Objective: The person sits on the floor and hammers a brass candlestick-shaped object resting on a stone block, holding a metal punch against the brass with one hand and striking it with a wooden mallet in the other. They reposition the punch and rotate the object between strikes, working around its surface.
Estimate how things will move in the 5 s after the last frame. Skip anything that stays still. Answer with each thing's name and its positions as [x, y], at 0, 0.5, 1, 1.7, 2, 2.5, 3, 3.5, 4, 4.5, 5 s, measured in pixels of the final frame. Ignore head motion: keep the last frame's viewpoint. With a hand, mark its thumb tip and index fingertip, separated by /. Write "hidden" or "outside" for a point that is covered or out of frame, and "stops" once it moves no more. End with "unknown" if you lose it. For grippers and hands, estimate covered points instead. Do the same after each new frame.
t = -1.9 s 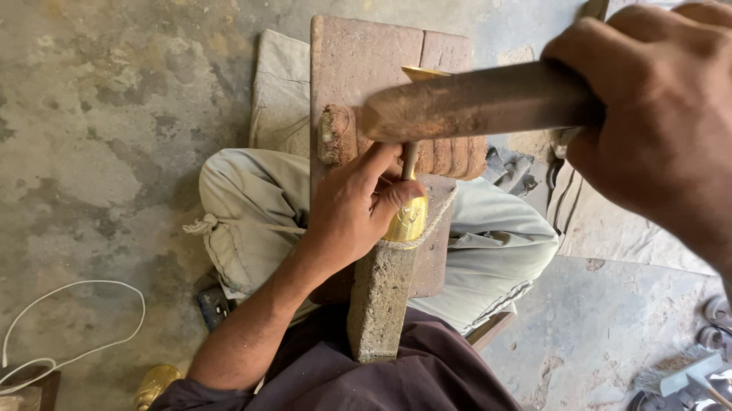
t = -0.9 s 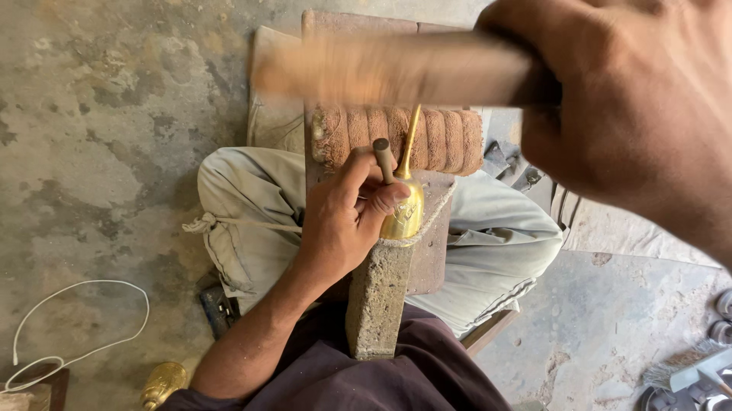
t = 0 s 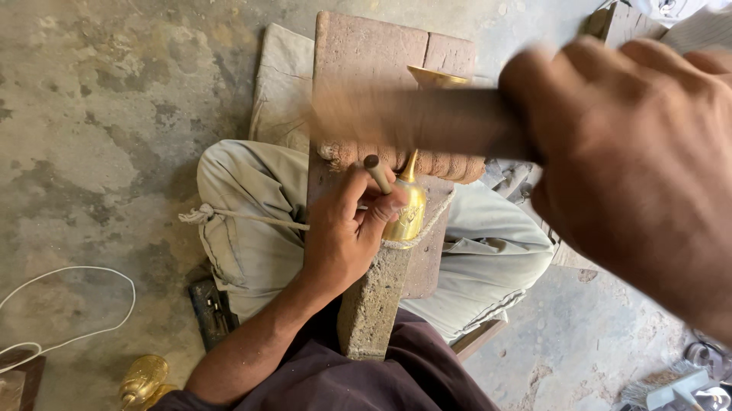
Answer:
wooden mallet stick: [469, 121] [451, 153] [467, 169] [463, 209] [495, 201] [492, 231] [477, 196] [442, 188] [446, 190] [440, 175] [513, 224]
metal punch: [381, 180] [378, 190] [376, 200] hidden hidden hidden [310, 237] [335, 261] [324, 248] [339, 225] [345, 186]
brass goblet: [409, 180] [409, 180] [409, 180] [409, 180] [409, 180] [409, 180] [409, 180] [412, 177] [419, 193] [412, 194] [411, 178]
left hand: [404, 198]/[392, 192] [399, 207]/[391, 199] [397, 214]/[386, 207] [391, 227]/[385, 211] [392, 228]/[380, 220] [397, 225]/[391, 210] [324, 243]/[319, 241] [346, 261]/[346, 251] [329, 257]/[327, 246] [353, 242]/[340, 221] [378, 210]/[358, 186]
right hand: [546, 118]/[527, 83] [532, 146]/[526, 110] [537, 169]/[531, 130] [549, 195]/[549, 157] [553, 201]/[558, 168] [564, 222]/[568, 176] [455, 251]/[464, 230] [408, 239]/[409, 224] [398, 245]/[423, 209] [388, 242]/[440, 220] [477, 245]/[490, 232]

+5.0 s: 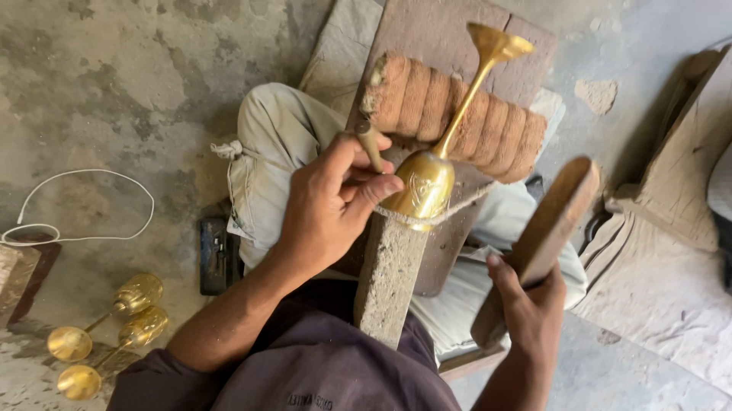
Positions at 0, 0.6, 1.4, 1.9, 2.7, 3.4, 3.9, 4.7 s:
wooden mallet stick: [540, 249] [730, 178] [670, 85] [528, 98] [500, 134] [473, 130] [510, 166] [522, 169]
metal punch: [372, 148] [432, 157] [430, 159] [410, 159] [401, 174] [390, 177] [390, 180] [389, 190]
left hand: [398, 182]/[385, 152] [440, 186]/[442, 152] [436, 187]/[438, 137] [428, 186]/[419, 162] [416, 191]/[402, 180] [413, 193]/[405, 186] [412, 198]/[401, 191] [408, 205]/[398, 195]
right hand: [494, 260]/[512, 252] [651, 243]/[708, 218] [664, 158]/[666, 100] [621, 135]/[599, 66] [590, 146]/[565, 93] [602, 173]/[577, 111] [577, 179]/[567, 125] [625, 184]/[619, 130]

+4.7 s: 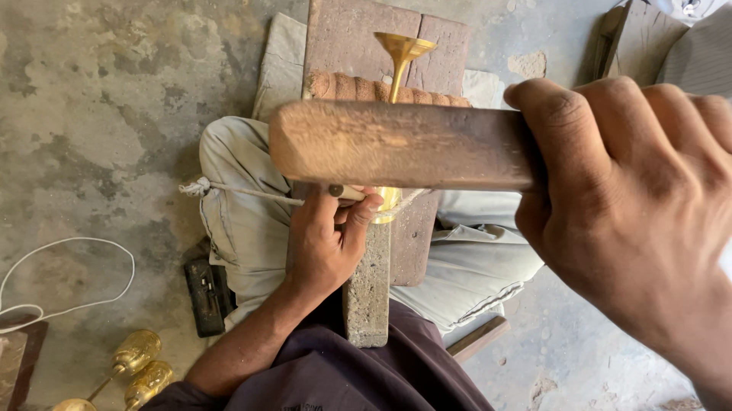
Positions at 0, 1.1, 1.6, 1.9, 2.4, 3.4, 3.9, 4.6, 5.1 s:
wooden mallet stick: [457, 148] [488, 176] [473, 190] [464, 211] [495, 202] [519, 210] [408, 140] [519, 221] [553, 203]
metal punch: [352, 194] hidden hidden hidden hidden hidden [332, 210] [304, 173] [377, 169]
brass goblet: [393, 94] [393, 94] [393, 94] [393, 94] [393, 94] [393, 94] [383, 158] [386, 135] [386, 135]
left hand: [373, 205]/[363, 197] [363, 213]/[351, 211] [366, 222]/[360, 208] [364, 225]/[365, 207] [367, 222]/[359, 210] [371, 208]/[362, 198] [346, 230]/[339, 202] [329, 190]/[318, 171] [392, 184]/[379, 152]
right hand: [546, 141]/[525, 97] [504, 149]/[514, 136] [518, 180]/[515, 150] [528, 184]/[522, 155] [536, 187]/[540, 164] [538, 198]/[532, 176] [380, 187]/[401, 151] [480, 228]/[496, 224] [507, 241]/[539, 211]

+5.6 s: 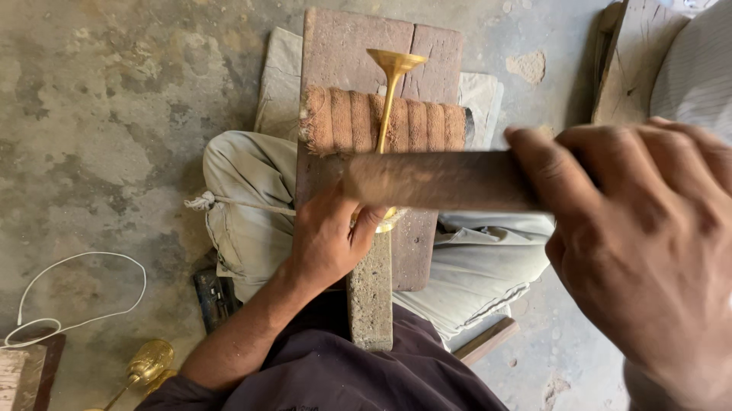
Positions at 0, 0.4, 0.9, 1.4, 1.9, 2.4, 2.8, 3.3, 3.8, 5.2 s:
wooden mallet stick: [503, 182] [544, 184] [551, 212] [562, 187] [585, 177] [512, 138] [462, 137] [549, 154] [591, 230] [539, 249]
metal punch: [403, 182] [422, 185] [448, 179] [439, 179] [440, 181] [387, 173] [363, 190] [400, 177] [451, 208] [440, 221]
left hand: [391, 203]/[377, 179] [420, 194]/[425, 164] [426, 185]/[450, 166] [424, 195]/[445, 166] [417, 187]/[439, 173] [400, 193]/[383, 175] [379, 207]/[364, 195] [410, 198]/[402, 171] [414, 195]/[449, 202] [402, 205]/[447, 211]
right hand: [568, 178]/[552, 131] [584, 209]/[588, 156] [555, 234]/[570, 205] [567, 218]/[585, 181] [564, 209]/[577, 177] [588, 167]/[566, 105] [558, 169]/[521, 93] [590, 180]/[577, 125] [549, 250]/[577, 232] [536, 262]/[566, 232]

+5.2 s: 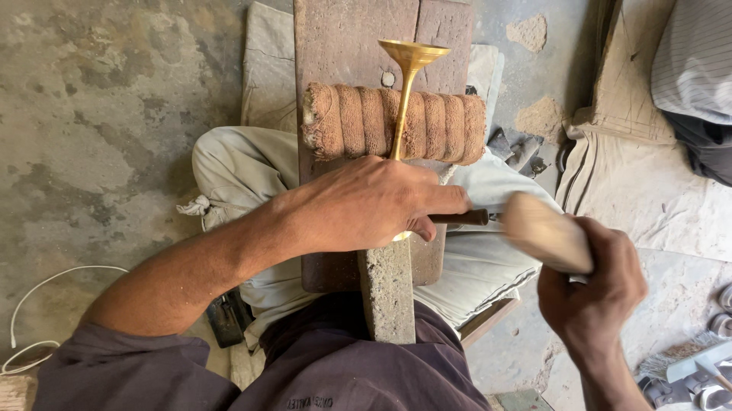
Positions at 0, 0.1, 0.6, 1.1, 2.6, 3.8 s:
wooden mallet stick: [555, 237] [628, 220] [572, 238] [410, 178] [561, 151] [489, 211]
metal punch: [455, 217] [454, 217] [438, 219] [309, 214] [356, 168] [416, 193]
brass goblet: [397, 148] [397, 148] [397, 148] [380, 191] [425, 163] [425, 163]
left hand: [414, 203]/[462, 206] [415, 204]/[461, 207] [415, 211]/[447, 213] [322, 219]/[314, 204] [376, 185]/[365, 174] [390, 198]/[417, 189]
right hand: [552, 250]/[583, 219] [554, 249]/[589, 217] [584, 252]/[587, 213] [393, 212]/[434, 187] [541, 129]/[536, 78] [496, 233]/[523, 199]

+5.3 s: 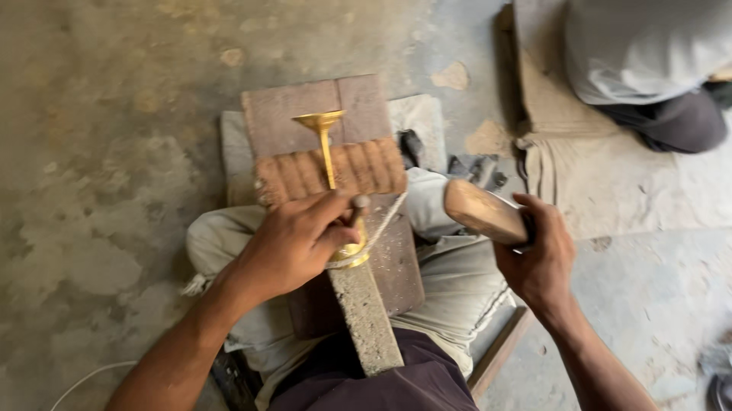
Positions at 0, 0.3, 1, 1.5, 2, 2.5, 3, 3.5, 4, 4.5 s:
wooden mallet stick: [495, 217] [506, 217] [452, 195] [452, 157] [413, 153] [466, 153] [444, 148] [391, 149] [418, 162] [484, 154]
metal punch: [358, 212] [377, 217] [344, 222] [320, 226] [311, 213] [343, 214] [335, 229] [335, 225] [337, 225] [301, 211]
left hand: [355, 234]/[346, 213] [374, 237]/[380, 202] [348, 233]/[350, 209] [337, 230]/[326, 226] [330, 223]/[320, 218] [356, 233]/[346, 212] [348, 234]/[338, 231] [353, 236]/[344, 232] [359, 238]/[347, 234] [322, 214]/[315, 209]
right hand: [500, 227]/[514, 197] [510, 228]/[521, 203] [469, 198]/[464, 165] [432, 153]/[417, 135] [444, 149]/[428, 114] [492, 168]/[486, 120] [433, 140]/[415, 132] [439, 146]/[422, 126] [460, 156]/[439, 142] [525, 154]/[521, 137]

